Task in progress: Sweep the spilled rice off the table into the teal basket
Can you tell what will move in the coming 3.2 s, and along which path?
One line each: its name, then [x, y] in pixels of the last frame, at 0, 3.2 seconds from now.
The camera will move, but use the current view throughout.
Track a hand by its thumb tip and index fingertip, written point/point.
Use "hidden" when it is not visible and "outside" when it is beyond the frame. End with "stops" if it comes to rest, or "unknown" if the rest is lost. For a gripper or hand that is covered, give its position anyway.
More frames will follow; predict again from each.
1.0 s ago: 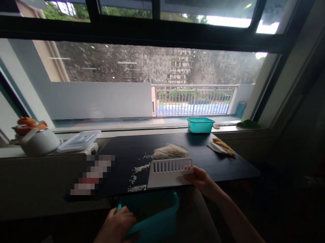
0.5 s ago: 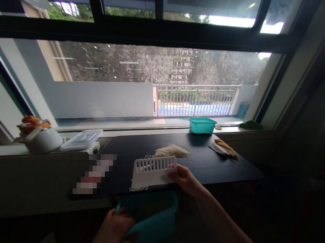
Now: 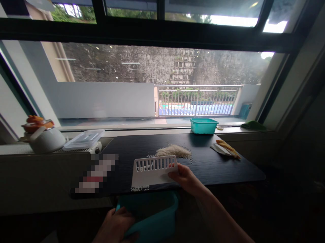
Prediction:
white slotted plastic scraper: [154, 171] [159, 165]
scattered white rice grains: [139, 188] [145, 178]
right hand: [169, 174]/[166, 172] [171, 168]/[168, 165]

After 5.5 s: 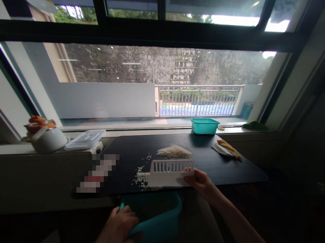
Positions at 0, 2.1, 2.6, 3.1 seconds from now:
white slotted plastic scraper: [171, 173] [162, 169] [158, 171] [157, 171]
scattered white rice grains: [144, 180] [145, 182] [147, 185] [147, 186]
right hand: [186, 177]/[181, 174] [176, 173]/[172, 170] [172, 174]/[168, 172] [171, 174]/[168, 172]

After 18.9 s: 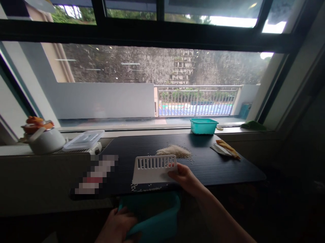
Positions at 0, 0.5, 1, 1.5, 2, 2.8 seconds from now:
white slotted plastic scraper: [155, 169] [151, 166] [157, 159] [168, 157] [169, 164] [168, 168]
teal plastic basket: hidden [155, 212] [159, 210] [164, 208] [167, 209] [165, 217]
scattered white rice grains: [145, 188] [145, 169] stops
right hand: [168, 175]/[165, 172] [163, 169]/[161, 168] [169, 160]/[166, 162] [178, 160]/[175, 160] [181, 164]/[178, 165] [182, 168]/[178, 167]

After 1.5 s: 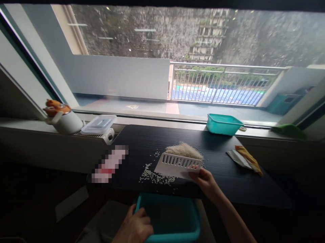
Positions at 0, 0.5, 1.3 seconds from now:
white slotted plastic scraper: [178, 165] [179, 175] [178, 180]
teal plastic basket: [169, 217] [172, 222] [170, 231]
left hand: [152, 242]/outside outside outside
right hand: [190, 173]/[186, 169] [193, 180]/[188, 176] [193, 186]/[188, 180]

